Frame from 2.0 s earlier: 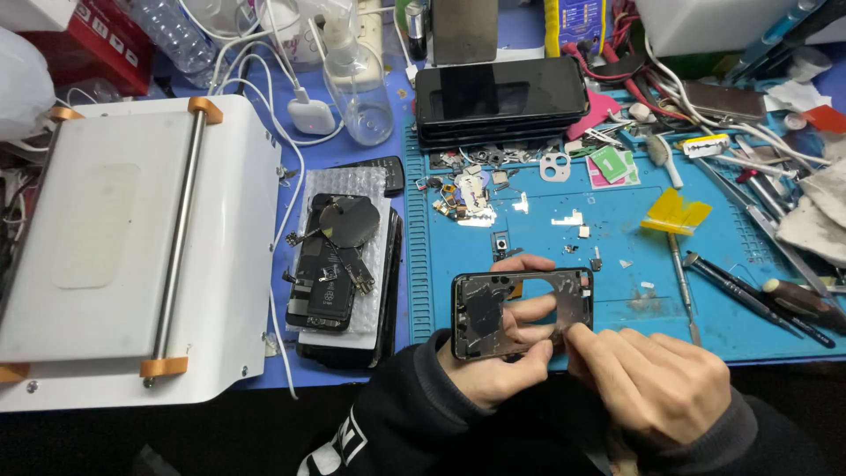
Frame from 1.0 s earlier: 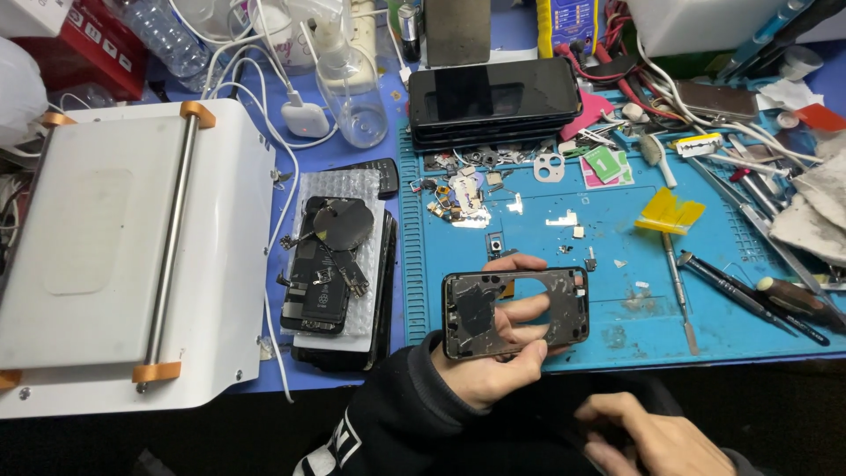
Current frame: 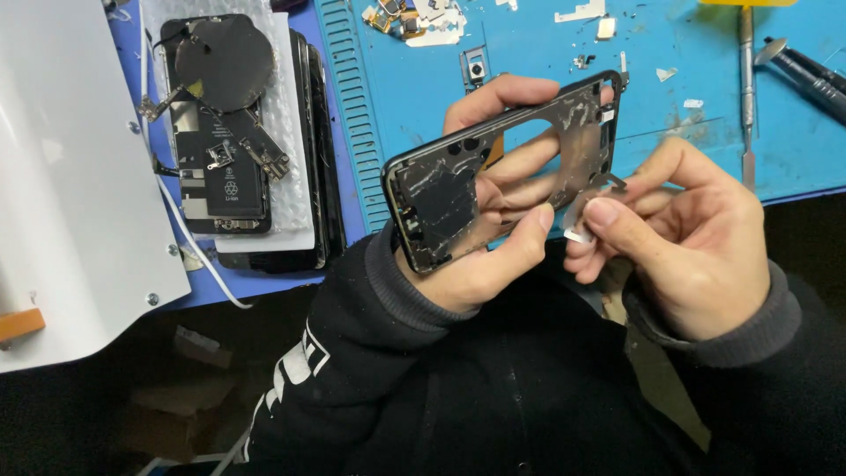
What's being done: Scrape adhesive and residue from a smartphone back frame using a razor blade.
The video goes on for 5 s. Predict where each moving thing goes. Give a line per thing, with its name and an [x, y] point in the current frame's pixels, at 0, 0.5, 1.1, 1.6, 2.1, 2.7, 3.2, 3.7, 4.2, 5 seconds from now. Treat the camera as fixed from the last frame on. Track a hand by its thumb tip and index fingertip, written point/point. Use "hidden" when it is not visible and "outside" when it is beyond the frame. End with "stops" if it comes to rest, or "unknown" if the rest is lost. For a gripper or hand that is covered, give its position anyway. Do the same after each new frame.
black smartphone back frame: [505, 169] [524, 170] [533, 179] [538, 181] [520, 164] [473, 124] [494, 150] [526, 179] [538, 192] [532, 195]
metal razor blade: [592, 208] [586, 200] [581, 205] [580, 206] [598, 199] [625, 192] [581, 194] [580, 202] [576, 207] [573, 189]
left hand: [540, 213]/[536, 84] [550, 200]/[543, 103] [555, 208]/[556, 122] [547, 215]/[572, 120] [547, 204]/[556, 86] [501, 158]/[483, 50] [534, 188]/[509, 67] [543, 206]/[533, 111] [545, 209]/[554, 132] [537, 215]/[558, 124]
right hand: [605, 208]/[625, 203] [596, 196]/[619, 192] [588, 197]/[611, 199] [581, 196]/[607, 200] [610, 193]/[635, 195] [650, 188]/[625, 187] [592, 193]/[588, 179] [593, 196]/[584, 201] [579, 202]/[580, 200] [571, 196]/[581, 198]

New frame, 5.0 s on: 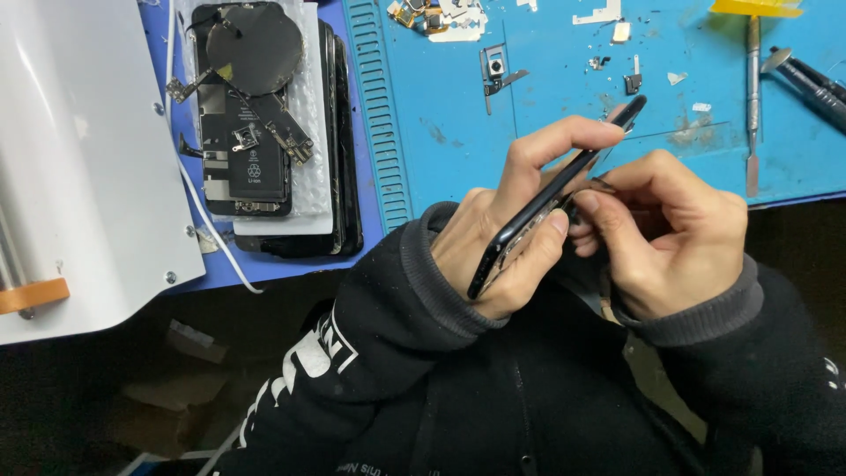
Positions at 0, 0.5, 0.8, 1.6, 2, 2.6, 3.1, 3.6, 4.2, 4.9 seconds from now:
black smartphone back frame: [553, 196] [542, 187] [524, 167] [539, 175] [543, 178] [549, 184] [552, 182] [555, 185] [547, 185] [538, 173]
metal razor blade: [590, 189] [581, 191] [631, 191] [592, 200] [589, 203] [590, 204] [589, 203] [587, 200] [585, 194] [586, 178]
left hand: [556, 216]/[584, 123] [542, 222]/[609, 145] [553, 205]/[551, 89] [562, 205]/[549, 112] [568, 206]/[560, 117] [568, 210]/[579, 112] [555, 204]/[576, 125] [551, 204]/[587, 112] [535, 208]/[591, 112] [539, 211]/[608, 160]
right hand: [587, 196]/[598, 198] [599, 194]/[591, 179] [643, 189]/[638, 184] [599, 197]/[599, 198] [595, 199]/[593, 197] [598, 201]/[595, 199] [595, 200]/[591, 203] [595, 195]/[592, 196] [583, 191]/[598, 197] [588, 188]/[594, 180]

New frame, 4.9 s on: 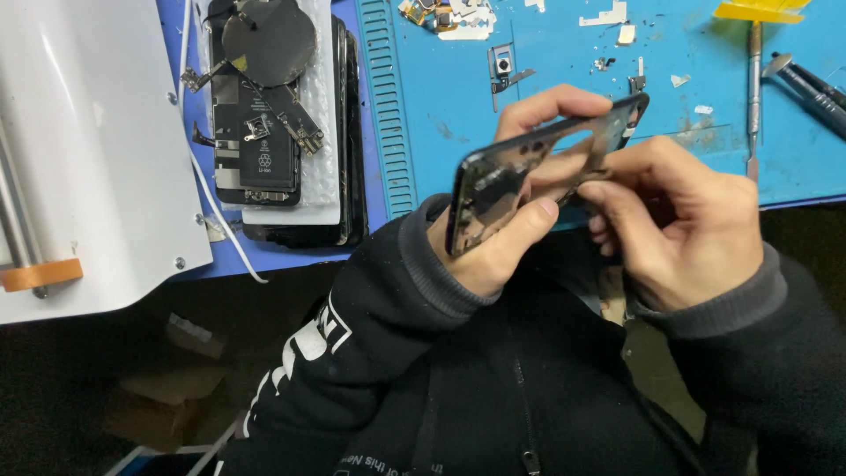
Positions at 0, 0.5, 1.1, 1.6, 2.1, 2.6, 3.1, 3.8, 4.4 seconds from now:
black smartphone back frame: [546, 171] [534, 156] [556, 178] [570, 185] [565, 187] [564, 179] [570, 188] [567, 192] [539, 155]
metal razor blade: [592, 178] [605, 201] [593, 206] [593, 202] [591, 202] [591, 198] [589, 205] [588, 202] [613, 198]
left hand: [546, 208]/[615, 159] [553, 186]/[553, 84] [574, 203]/[582, 104] [561, 208]/[584, 124] [568, 200]/[591, 118] [570, 192]/[579, 122] [569, 198]/[599, 121] [566, 201]/[587, 132] [561, 181]/[558, 80]
right hand: [594, 189]/[600, 181] [625, 199]/[619, 205] [602, 200]/[597, 202] [598, 196]/[591, 196] [598, 196]/[590, 198] [601, 193]/[592, 198] [598, 197]/[587, 204] [598, 196]/[593, 202] [625, 191]/[620, 200]

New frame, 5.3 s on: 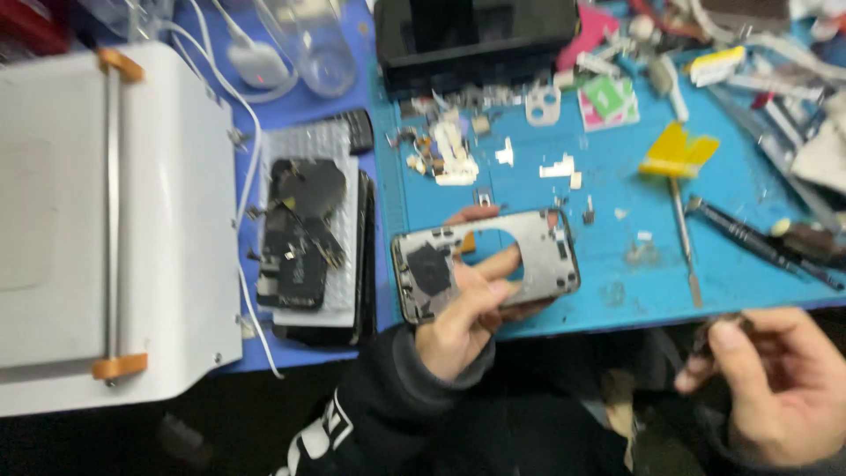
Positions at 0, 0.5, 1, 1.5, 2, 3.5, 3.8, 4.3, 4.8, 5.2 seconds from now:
black smartphone back frame: [485, 264] [496, 259] [494, 268] [492, 266] [461, 282] [506, 273] [508, 271] [511, 271] [522, 283] [550, 306]
metal razor blade: [714, 331] [707, 293] [715, 296] [715, 301] hidden hidden hidden [626, 315] hidden hidden
left hand: [495, 284]/[486, 203] [504, 275]/[501, 199] [499, 286]/[499, 208] [499, 282]/[496, 210] [483, 300]/[467, 224] [523, 297]/[512, 223] [523, 297]/[513, 221] [527, 297]/[519, 222] [544, 311]/[539, 239] [539, 309]/[517, 216]
right hand: [727, 333]/[732, 328] [709, 302]/[738, 306] [713, 301]/[724, 287] [713, 320]/[735, 287] [628, 320]/[613, 291] [609, 312]/[631, 292] [609, 313]/[628, 290] [623, 321]/[656, 284] [657, 277]/[652, 264] [619, 324]/[637, 302]

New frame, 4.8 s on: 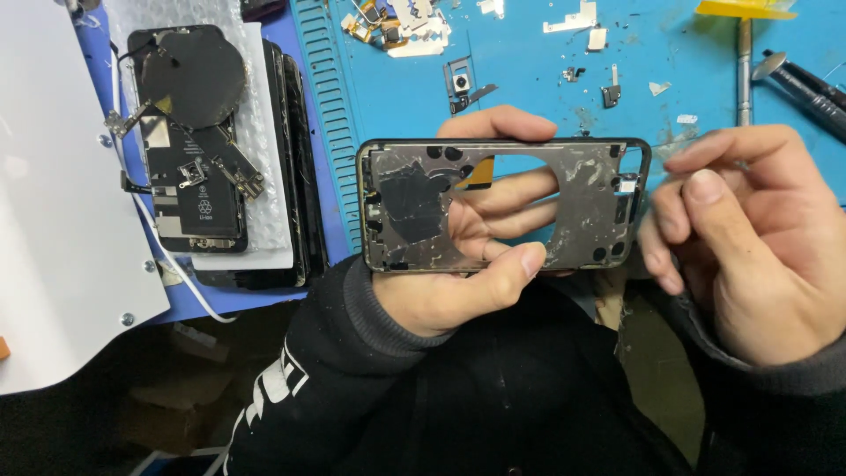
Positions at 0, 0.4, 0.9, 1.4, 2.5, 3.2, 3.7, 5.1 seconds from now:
black smartphone back frame: [502, 206] [541, 233] [498, 245] [544, 277] [589, 294] [511, 189] [536, 192] [666, 139]
left hand: [533, 250]/[533, 134] [525, 253]/[500, 92] [542, 397]/[599, 224] [488, 363]/[543, 201] [547, 236]/[535, 110] [474, 190]/[551, 172] [500, 237]/[525, 118] [545, 226]/[568, 150]
right hand: [703, 186]/[699, 166] [632, 251]/[663, 221] [614, 269]/[635, 242] [696, 243]/[691, 287] [723, 234]/[691, 271] [584, 341]/[583, 292] [654, 239]/[671, 225] [725, 208]/[685, 224]

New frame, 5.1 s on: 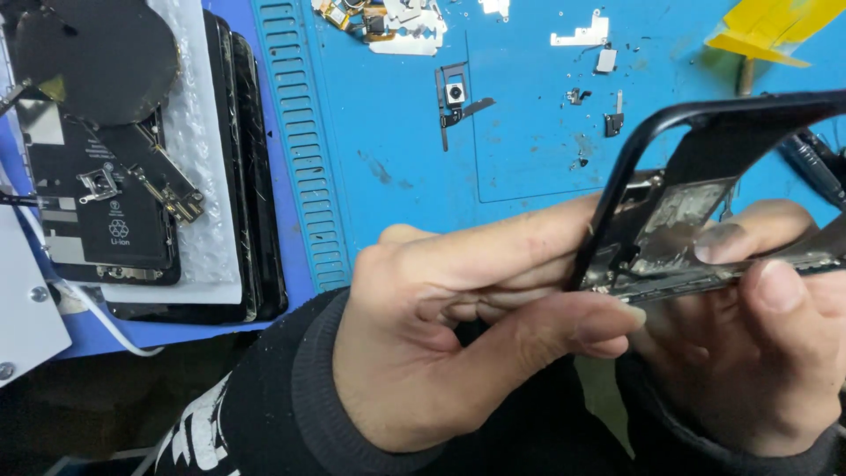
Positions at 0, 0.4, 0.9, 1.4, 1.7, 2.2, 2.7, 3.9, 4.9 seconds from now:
black smartphone back frame: [747, 198] [758, 217] [765, 195] [758, 173] [753, 176] [723, 171] [701, 167] [672, 177] [660, 203]
left hand: [601, 310]/[634, 205] [590, 291]/[626, 205] [587, 276]/[615, 191] [574, 250]/[596, 167] [582, 239]/[610, 176] [545, 217]/[524, 76] [559, 229]/[579, 111] [567, 306]/[565, 118] [505, 260]/[499, 76]
right hand: [782, 278]/[719, 279] [777, 273]/[717, 256] [780, 274]/[732, 265] [778, 257]/[723, 272] [785, 259]/[728, 274] [807, 210]/[697, 230] [782, 178]/[675, 200] [759, 213]/[688, 211] [812, 227]/[762, 244]

